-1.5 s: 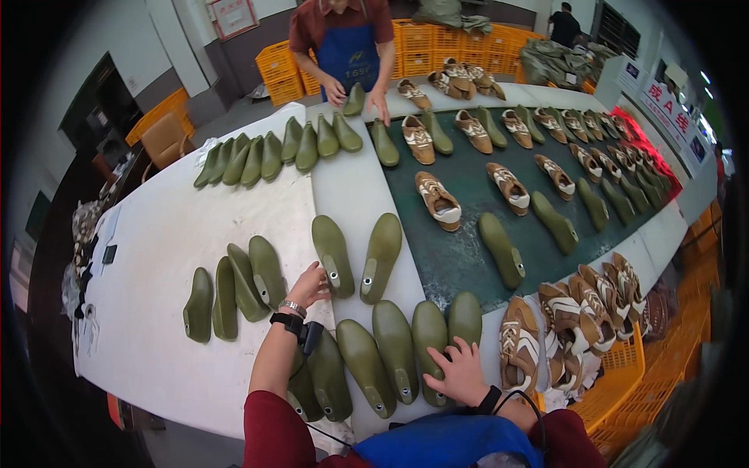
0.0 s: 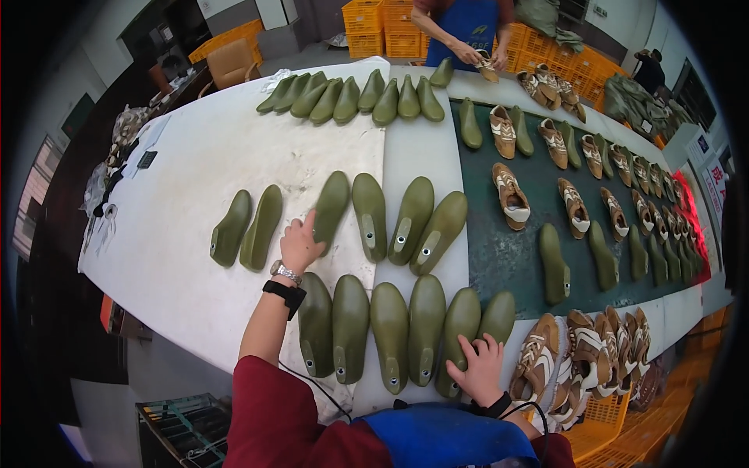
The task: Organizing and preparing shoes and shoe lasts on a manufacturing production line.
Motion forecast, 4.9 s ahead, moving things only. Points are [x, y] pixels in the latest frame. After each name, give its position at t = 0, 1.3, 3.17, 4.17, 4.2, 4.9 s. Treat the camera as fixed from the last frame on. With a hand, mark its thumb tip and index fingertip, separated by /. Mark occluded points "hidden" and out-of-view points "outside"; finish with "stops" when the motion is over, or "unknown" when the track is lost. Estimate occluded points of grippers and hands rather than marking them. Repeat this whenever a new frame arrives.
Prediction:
green shoe last: [330, 211] [347, 213] stops
green shoe last: [496, 324] [496, 324] [503, 329] [515, 267] [514, 263] [533, 264]
left hand: [321, 247]/[309, 217] [281, 224]/[269, 215] [514, 444]/[536, 411] [457, 370]/[457, 344] stops
right hand: [450, 364]/[462, 340] [450, 364]/[463, 339] [453, 351]/[461, 322] [516, 272]/[518, 265] [514, 267]/[515, 259] [491, 300]/[490, 288]

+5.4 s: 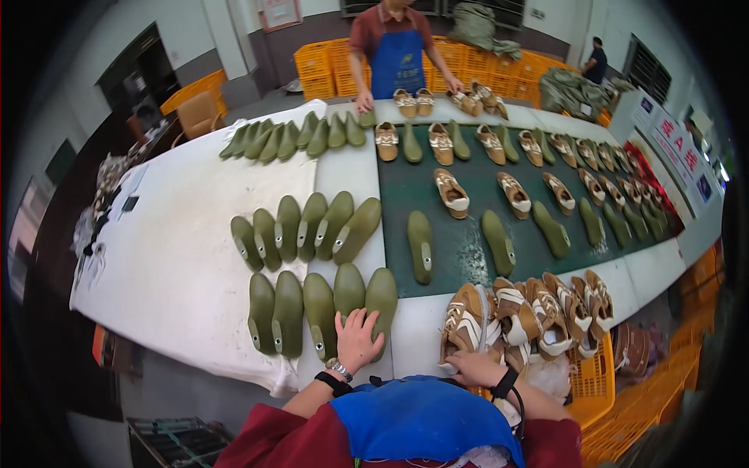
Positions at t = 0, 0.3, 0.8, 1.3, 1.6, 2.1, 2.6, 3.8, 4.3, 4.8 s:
brown and white sneaker: [465, 326] [453, 329] [415, 244] [410, 223] [398, 205] [415, 197] stops
right hand: [449, 376]/[450, 364] [439, 359]/[444, 349] [411, 299]/[419, 286] [426, 222]/[419, 233] [396, 225]/[403, 216] [364, 292]/[362, 286] [353, 333]/[347, 318] [347, 334]/[340, 318] [348, 334]/[342, 318] [354, 330]/[351, 318]

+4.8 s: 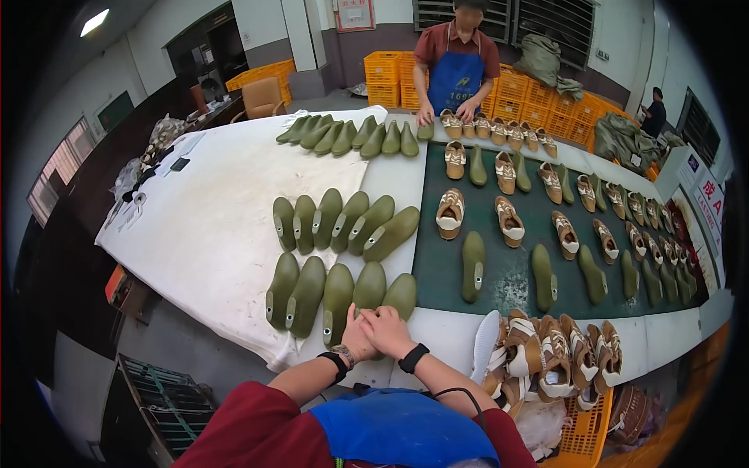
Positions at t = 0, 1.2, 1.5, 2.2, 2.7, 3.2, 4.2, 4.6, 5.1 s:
brown and white sneaker: [523, 344] [523, 344] [523, 344] [523, 344] [523, 344] [523, 344] [521, 343] [487, 269] [337, 289]
left hand: [386, 341]/[384, 318] [387, 342]/[387, 318] [388, 340]/[387, 318] [388, 340]/[386, 317] [389, 339]/[388, 318] [388, 339]/[386, 319] [385, 344]/[388, 314] [386, 344]/[387, 310] [319, 287]/[333, 285]
right hand: [365, 326]/[365, 313] [366, 326]/[366, 313] [367, 326]/[367, 312] [368, 326]/[367, 313] [368, 326]/[367, 313] [368, 326]/[368, 312] [508, 373]/[539, 344] [502, 323]/[531, 301] [366, 353]/[371, 338]

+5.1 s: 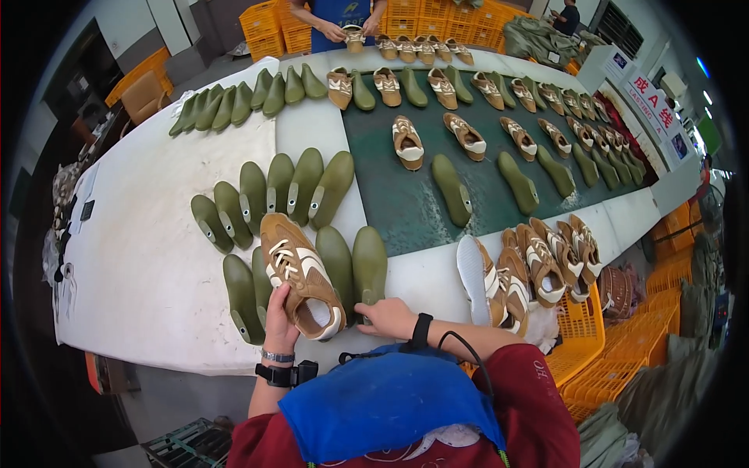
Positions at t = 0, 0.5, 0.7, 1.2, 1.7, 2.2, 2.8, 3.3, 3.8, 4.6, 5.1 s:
green shoe last: [370, 269] [383, 195] [384, 194] [383, 192] [393, 200] [393, 200] [393, 200] [393, 200] [393, 200] [393, 200] hidden
brown and white sneaker: [300, 275] [307, 288] [308, 287] [311, 284] [314, 245] [364, 167] [366, 151] [366, 151] [366, 151] hidden hidden
orange plastic crate with paper scraps: [564, 339] [564, 339] [564, 339] [564, 339] [564, 339] [564, 339] [564, 339] [538, 340] [534, 334] [537, 327] [537, 327]
left hand: [282, 284]/[295, 273] [294, 301]/[298, 284] unknown
right hand: [361, 327]/[357, 310] [390, 227]/[386, 221] [394, 227]/[393, 229] [388, 212]/[384, 192] [360, 263]/[356, 241] [372, 186]/[375, 181] [374, 211]/[366, 199] [493, 411]/[489, 409] [494, 401]/[495, 402] [515, 443]/[511, 442] unknown

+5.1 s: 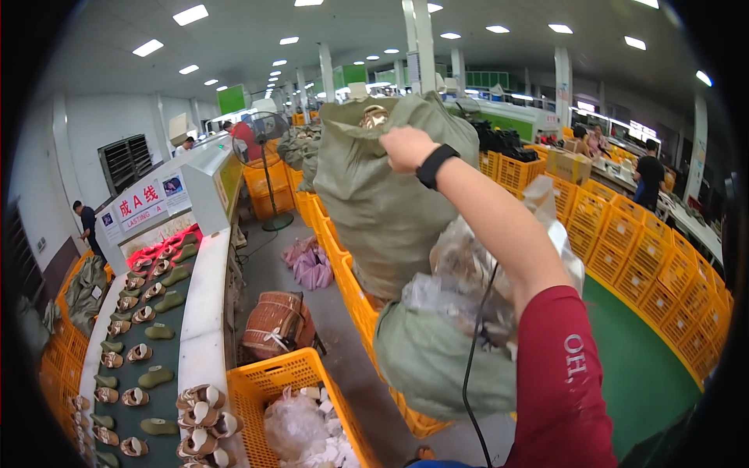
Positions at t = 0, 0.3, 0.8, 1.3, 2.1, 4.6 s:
large green woven sack: [392, 193] [391, 194] [398, 197] [388, 198] [376, 185] [376, 185]
brown and white sneaker: [373, 117] [373, 117] [373, 117] [383, 125] [370, 130] [360, 133]
brown and white sneaker: hidden hidden hidden [367, 157] [359, 153] [342, 159]
brown and white sneaker: hidden hidden hidden [397, 162] [395, 160] [427, 135]
left hand: outside [326, 396]/[319, 372] [381, 175]/[381, 162] [349, 165]/[355, 149] [339, 141]/[354, 123] [383, 159]/[384, 136]
right hand: [393, 156]/[391, 151] [380, 154]/[375, 147] [389, 173]/[390, 175] [410, 148]/[416, 118] [397, 180]/[396, 171] [434, 172]/[426, 164]

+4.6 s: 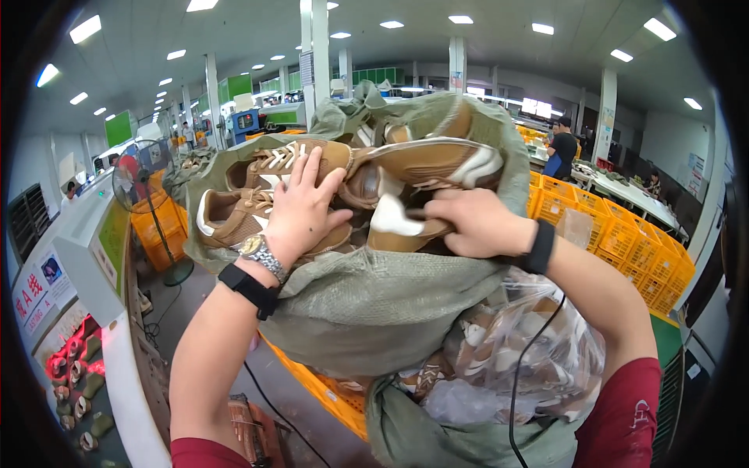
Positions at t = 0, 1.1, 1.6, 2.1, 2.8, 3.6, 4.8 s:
brown and white sneaker: [287, 165] hidden [295, 188] stops
brown and white sneaker: [258, 221] hidden [269, 235] stops
brown and white sneaker: [410, 227] [263, 205] [266, 398] [311, 445] outside [347, 426] [280, 467]
brown and white sneaker: hidden hidden [394, 283] [396, 288] [512, 179] [494, 346] outside
brown and white sneaker: [431, 164] [384, 144] [380, 162] stops
left hand: [339, 211]/[336, 167] [212, 238]/[172, 169] [152, 386]/[145, 328] [276, 408]/[280, 360] outside/[212, 451] outside outside/[215, 410]
right hand: [452, 233]/[434, 219] [411, 165]/[410, 124] [432, 227]/[411, 203] [401, 301]/[416, 298] [566, 108]/[541, 103] [471, 465]/[473, 457] [424, 254]/[399, 246]

